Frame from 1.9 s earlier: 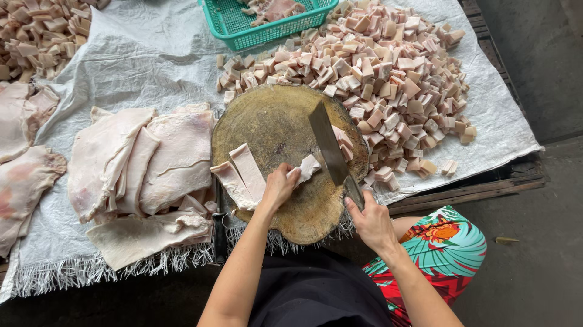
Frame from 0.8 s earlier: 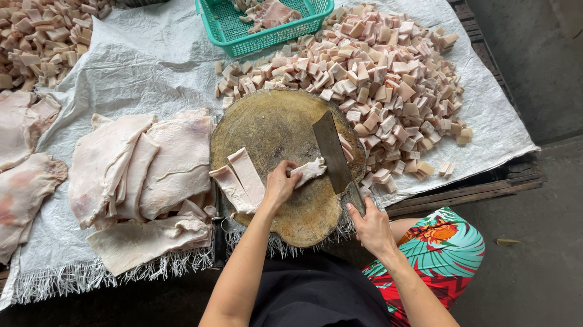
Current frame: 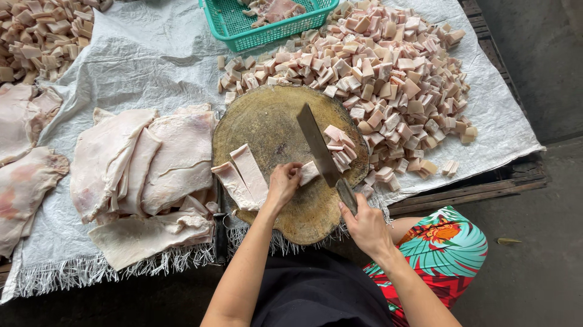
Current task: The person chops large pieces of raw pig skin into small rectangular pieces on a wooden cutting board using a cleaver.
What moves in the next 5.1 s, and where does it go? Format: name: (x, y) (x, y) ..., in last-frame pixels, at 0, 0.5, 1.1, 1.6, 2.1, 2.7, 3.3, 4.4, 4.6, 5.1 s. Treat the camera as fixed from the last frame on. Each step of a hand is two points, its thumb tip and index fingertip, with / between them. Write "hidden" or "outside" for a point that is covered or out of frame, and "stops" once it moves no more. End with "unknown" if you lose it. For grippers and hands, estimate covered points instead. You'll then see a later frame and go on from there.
steel cleaver: (325, 156) (308, 167) (366, 147) (335, 158) (340, 166) (337, 164) (311, 164) (320, 124) (304, 158) (327, 133)
long pig skin strip: (250, 173) (250, 173) (250, 173) (253, 177) (273, 180) (291, 179) (289, 180) (291, 174) (292, 174) (296, 170)
left hand: (300, 172)/(300, 166) (302, 176)/(296, 167) (332, 168)/(312, 139) (235, 137)/(232, 124) (277, 166)/(279, 165) (273, 185)/(269, 181) (270, 187)/(266, 184) (283, 174)/(279, 172) (282, 173)/(279, 172) (288, 169)/(286, 165)
right hand: (341, 204)/(348, 199) (324, 206)/(338, 201) (368, 185)/(366, 188) (350, 207)/(355, 204) (355, 209)/(363, 208) (350, 206)/(358, 201) (327, 203)/(340, 196) (338, 190)/(348, 181) (321, 201)/(334, 195) (341, 187)/(349, 182)

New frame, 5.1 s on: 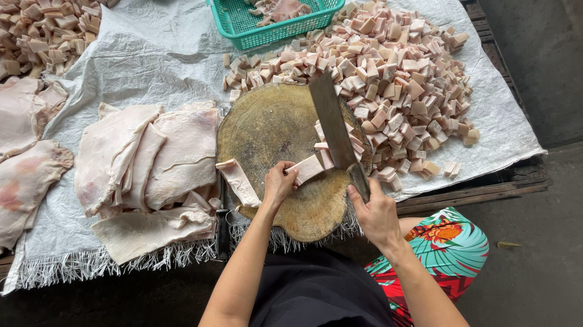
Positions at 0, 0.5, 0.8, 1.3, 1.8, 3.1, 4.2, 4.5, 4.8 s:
steel cleaver: (338, 134) (322, 162) (331, 132) (318, 165) (330, 165) (364, 147) (335, 169) (325, 145) (306, 165)
short pig skin strip: (239, 183) (239, 183) (239, 183) (239, 183) (239, 183) (239, 183) (296, 176) stops
small bunch of chopped pig skin pieces: (351, 144) (351, 144) (351, 144) (351, 144) (351, 144) (337, 138) stops
left hand: (296, 169)/(294, 166) (291, 170)/(286, 170) (294, 169)/(294, 166) (292, 169)/(290, 166) (302, 183)/(297, 167) (325, 153)/(317, 124) (282, 177)/(278, 171) (282, 183)/(276, 179) (279, 184)/(273, 177)
right hand: (350, 188)/(358, 184) (338, 202)/(348, 205) (347, 194)/(355, 185) (339, 205)/(347, 207) (344, 207)/(353, 207) (368, 198)/(370, 197) (350, 211)/(360, 205) (341, 200)/(350, 191) (324, 204)/(337, 197)

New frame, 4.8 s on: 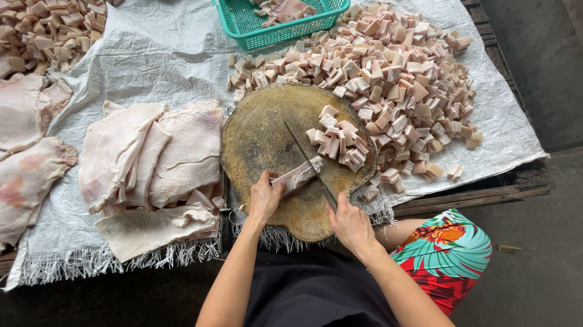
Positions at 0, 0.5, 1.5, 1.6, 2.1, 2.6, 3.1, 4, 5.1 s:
steel cleaver: (310, 164) (336, 132) (310, 145) (311, 164) (321, 135) (314, 168) (310, 144) (383, 144) (409, 98)
short pig skin strip: (297, 176) (302, 174) (305, 172) (300, 174) (303, 174) (296, 178) (305, 173) (313, 168) hidden
small bunch of chopped pig skin pieces: (340, 139) (340, 139) (340, 139) (340, 139) (340, 139) (340, 139) (340, 139) (345, 143) (401, 64)
left hand: (282, 183)/(276, 177) (290, 179)/(282, 173) (293, 174)/(288, 172) (291, 174)/(287, 171) (294, 174)/(292, 171) (288, 174)/(286, 172) (290, 170)/(285, 166) (325, 181)/(298, 153) (373, 79)/(378, 57)
right hand: (328, 203)/(340, 196) (352, 195)/(360, 186) (329, 202)/(339, 196) (325, 204)/(340, 199) (340, 195)/(350, 185) (333, 209)/(342, 197) (332, 208)/(340, 199) (383, 195)/(390, 196) (405, 134)/(408, 143)

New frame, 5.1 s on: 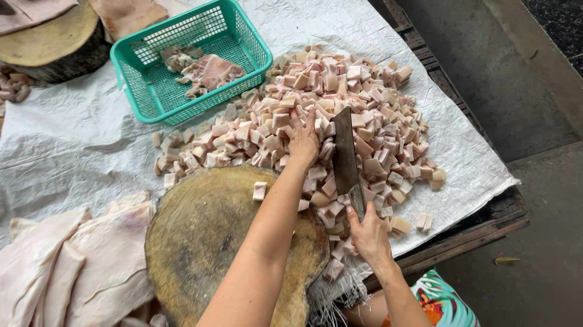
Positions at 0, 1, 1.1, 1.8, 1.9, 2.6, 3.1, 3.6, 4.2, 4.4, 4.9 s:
steel cleaver: (347, 163) (337, 212) (332, 216) (346, 180) (332, 190) (241, 248) (274, 234) (276, 236) (296, 244) (302, 242) (301, 239)
large pig skin sheet: (32, 263) (32, 263) (32, 263) (32, 263) (32, 263) (36, 268) (44, 245) (23, 267) (197, 224) (207, 215) (205, 216)
left hand: (313, 132)/(313, 108) (286, 249)/(249, 196) (290, 237)/(251, 191) (287, 155)/(285, 142) (257, 173)/(257, 161) (49, 298)/(11, 302) (1, 287)/outside outside (208, 227)/(210, 221) (224, 228)/(224, 210) (230, 237)/(238, 199)
right hand: (349, 208)/(357, 213) (348, 268)/(350, 266) (342, 272)/(345, 268) (347, 241)/(351, 241) (337, 249)/(342, 249) (268, 299)/(279, 287) (292, 283)/(307, 274) (293, 285)/(310, 274) (317, 297)/(327, 279) stops

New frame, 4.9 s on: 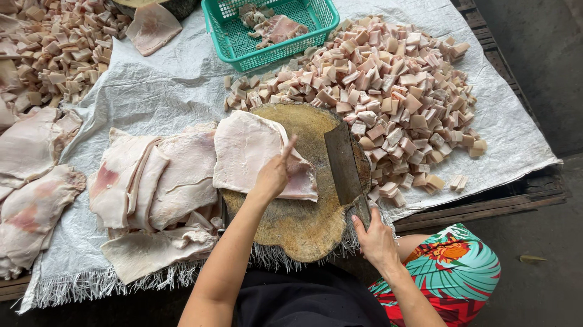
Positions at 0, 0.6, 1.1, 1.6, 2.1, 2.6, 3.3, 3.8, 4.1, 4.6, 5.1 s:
steel cleaver: (345, 173) (347, 174) (348, 173) (347, 174) (346, 174) (347, 174) (309, 192) (348, 194) (341, 203) (317, 155) (316, 163)
large pig skin sheet: (259, 156) (258, 156) (255, 156) (245, 159) (241, 159) (251, 154) (264, 158) (280, 175) stops
left hand: (281, 170)/(293, 136) (307, 172)/(296, 170) (284, 173)/(280, 164) (234, 161)/(239, 172) (234, 159)/(220, 162) (284, 152)/(274, 153) (231, 167)/(220, 172) (272, 211)/(269, 207) (242, 162)/(229, 148) (270, 154)/(265, 134) (293, 149)/(295, 132)
right hand: (354, 216)/(365, 212) (354, 217)/(366, 208) (355, 217)/(365, 213) (354, 216)/(365, 213) (354, 217)/(365, 213) (355, 216)/(367, 211) (329, 237)/(339, 226) (377, 239)/(390, 229) (365, 252)/(377, 239) (332, 200)/(343, 202) (329, 203)/(342, 202)

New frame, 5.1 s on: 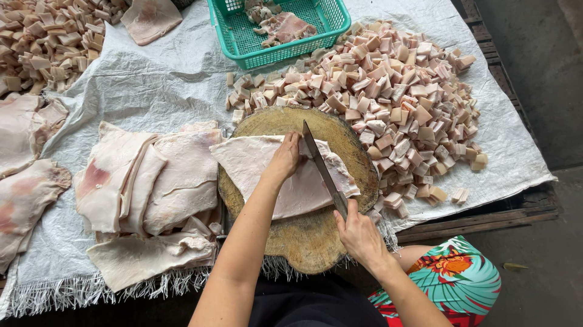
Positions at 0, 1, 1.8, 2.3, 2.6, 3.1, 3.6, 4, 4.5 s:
steel cleaver: (323, 169) (305, 136) (299, 123) (311, 132) (315, 125) (329, 193) (314, 151) (319, 133) (333, 203)
large pig skin sheet: (284, 174) (282, 176) (279, 175) (277, 172) (272, 183) (272, 174) (270, 173) (267, 177) (264, 175)
left hand: (296, 150)/(299, 133) (302, 157)/(300, 134) (304, 160)/(298, 133) (300, 154)/(299, 137) (295, 175)/(304, 163) (301, 168)/(305, 156) (301, 165)/(307, 159) (299, 180)/(304, 171) (303, 180)/(311, 170)
right hand: (336, 211)/(349, 211) (319, 177)/(331, 173) (314, 165)/(324, 161) (324, 172)/(337, 163) (329, 161)/(340, 154) (343, 242)/(356, 232) (328, 194)/(340, 186) (332, 171)/(341, 168) (347, 249)/(358, 237)

